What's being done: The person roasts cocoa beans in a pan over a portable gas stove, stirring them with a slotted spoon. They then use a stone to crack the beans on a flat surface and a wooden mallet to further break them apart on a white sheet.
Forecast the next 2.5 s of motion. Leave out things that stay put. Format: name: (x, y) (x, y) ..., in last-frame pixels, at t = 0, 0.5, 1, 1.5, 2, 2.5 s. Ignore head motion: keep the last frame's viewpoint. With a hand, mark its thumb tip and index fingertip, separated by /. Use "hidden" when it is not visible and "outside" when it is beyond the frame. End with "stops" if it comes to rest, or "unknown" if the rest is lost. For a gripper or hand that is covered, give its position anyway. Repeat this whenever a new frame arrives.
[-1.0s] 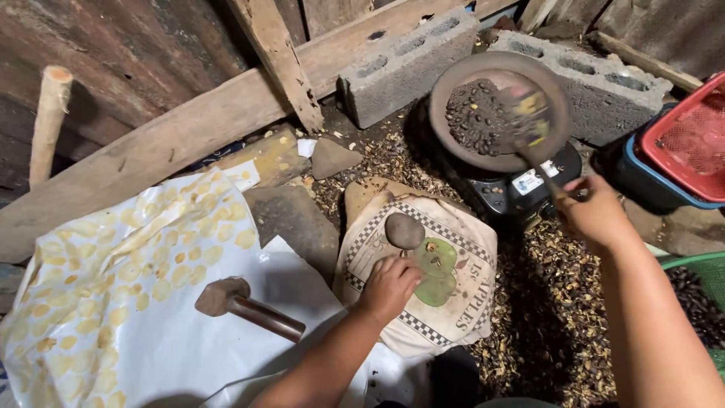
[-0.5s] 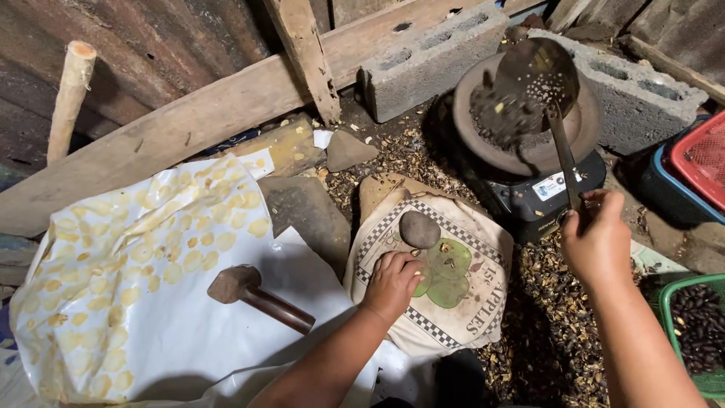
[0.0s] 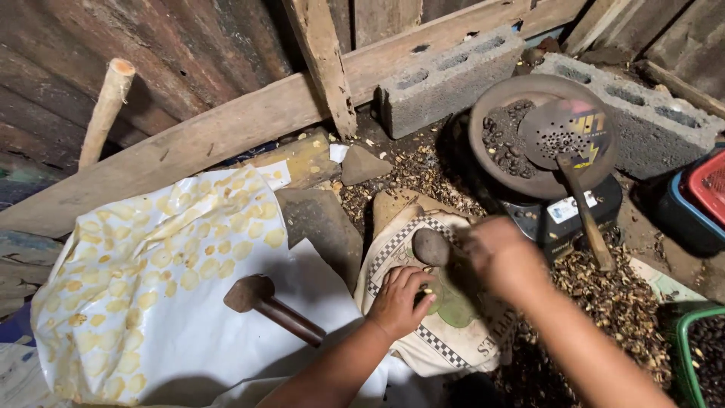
round gray stone: (431, 246) (465, 244) (462, 243) (498, 239) (491, 276) (474, 297)
left hand: (431, 296)/(427, 277) (341, 195)/(333, 192) (350, 196)/(345, 199) (382, 184)/(381, 187) (455, 291)/(454, 270) (420, 288)/(417, 275)
right hand: (477, 256)/(470, 225) (473, 272)/(460, 234) (470, 277)/(454, 237) (513, 260)/(507, 239) (493, 295)/(506, 270) (476, 304)/(487, 285)

